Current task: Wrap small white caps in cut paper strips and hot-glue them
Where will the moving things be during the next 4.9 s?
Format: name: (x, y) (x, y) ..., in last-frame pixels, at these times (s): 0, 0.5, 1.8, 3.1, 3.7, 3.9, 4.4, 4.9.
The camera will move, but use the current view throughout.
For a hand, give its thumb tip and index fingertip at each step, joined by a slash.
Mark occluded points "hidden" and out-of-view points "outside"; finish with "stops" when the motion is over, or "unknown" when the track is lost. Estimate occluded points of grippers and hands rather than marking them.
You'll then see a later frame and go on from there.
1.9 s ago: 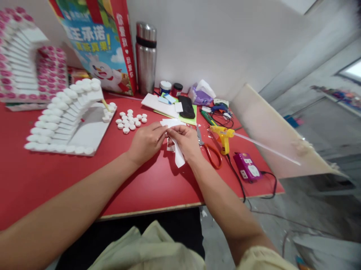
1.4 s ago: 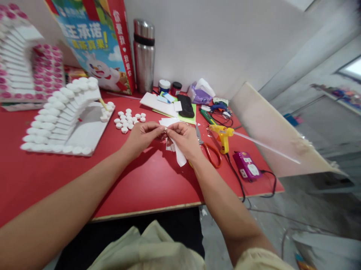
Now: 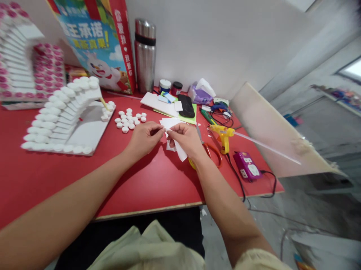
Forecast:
white paper strip with a rolled end: (178, 147) (177, 148) (178, 142) (175, 146) (177, 144) stops
left hand: (165, 129)/(164, 136) (166, 130)/(168, 132) (164, 127)/(169, 131) (165, 127)/(170, 131) (169, 131)/(169, 131) (169, 130)/(171, 132) (166, 127)/(169, 128) (168, 127)/(170, 129)
right hand: (163, 131)/(170, 133) (165, 125)/(170, 131) (172, 120)/(169, 130) (163, 125)/(169, 130) (167, 129)/(171, 131) stops

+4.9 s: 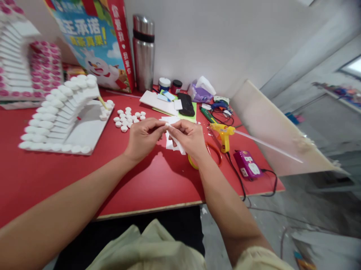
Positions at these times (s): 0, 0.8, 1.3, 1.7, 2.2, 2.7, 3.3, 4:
white paper strip with a rolled end: (176, 140) (176, 142) (176, 136) (174, 137) (168, 128) stops
right hand: (166, 127)/(170, 132) (166, 128)/(169, 133) (171, 121)/(164, 127) (165, 125)/(160, 125) (167, 125)/(167, 132) (166, 125)/(167, 135) (165, 128)/(167, 135) (166, 130)/(169, 136)

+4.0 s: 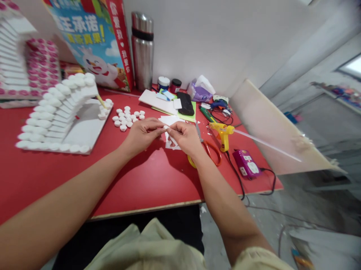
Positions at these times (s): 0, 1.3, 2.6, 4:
white paper strip with a rolled end: (166, 128) (173, 133) (164, 125) (167, 132)
right hand: (166, 129)/(168, 135) (174, 117)/(163, 125) (166, 128)/(163, 134) (166, 128)/(166, 136)

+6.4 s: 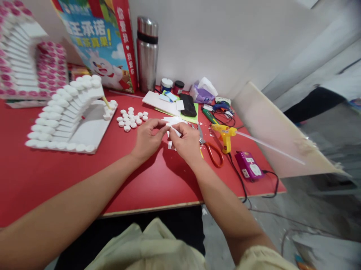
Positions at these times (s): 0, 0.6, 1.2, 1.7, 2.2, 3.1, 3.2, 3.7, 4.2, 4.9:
left hand: (169, 126)/(169, 126) (170, 133)/(171, 129) (169, 131)/(169, 134) (171, 133)/(173, 132) (173, 129)/(172, 128) (172, 128)/(170, 126) stops
right hand: (169, 128)/(169, 133) (169, 131)/(170, 138) (168, 132)/(167, 139) (167, 129)/(169, 137) (179, 114)/(170, 128) (168, 129)/(168, 130) (168, 128)/(170, 132) (168, 126)/(169, 131) (171, 128)/(171, 129) (167, 128)/(170, 133)

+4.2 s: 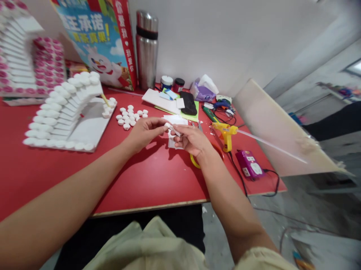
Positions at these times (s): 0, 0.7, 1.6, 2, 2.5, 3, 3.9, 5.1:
left hand: (171, 128)/(171, 125) (171, 127)/(169, 125) (171, 130)/(169, 127) (174, 137)/(171, 132) (174, 137)/(168, 132) (172, 135)/(167, 133) (172, 127)/(168, 123) (174, 128)/(167, 126)
right hand: (171, 126)/(171, 128) (167, 127)/(170, 131) (169, 128)/(169, 134) (169, 133)/(171, 138) (168, 131)/(171, 136) (168, 132)/(169, 136) (175, 121)/(167, 124) (168, 127)/(171, 131)

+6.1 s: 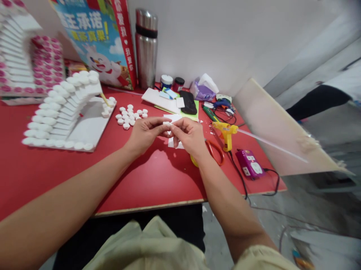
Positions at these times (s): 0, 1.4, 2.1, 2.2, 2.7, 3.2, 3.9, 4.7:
left hand: (173, 125)/(171, 121) (172, 130)/(171, 125) (171, 125)/(171, 122) (170, 125)/(171, 123) (170, 126)/(172, 124) (173, 127)/(172, 124) (172, 132)/(170, 127) (166, 125)/(164, 125)
right hand: (169, 125)/(172, 129) (167, 127)/(171, 130) (176, 113)/(171, 124) (173, 115)/(170, 124) (168, 123)/(169, 126) (168, 126)/(173, 129) (168, 131)/(172, 132) (166, 126)/(170, 124)

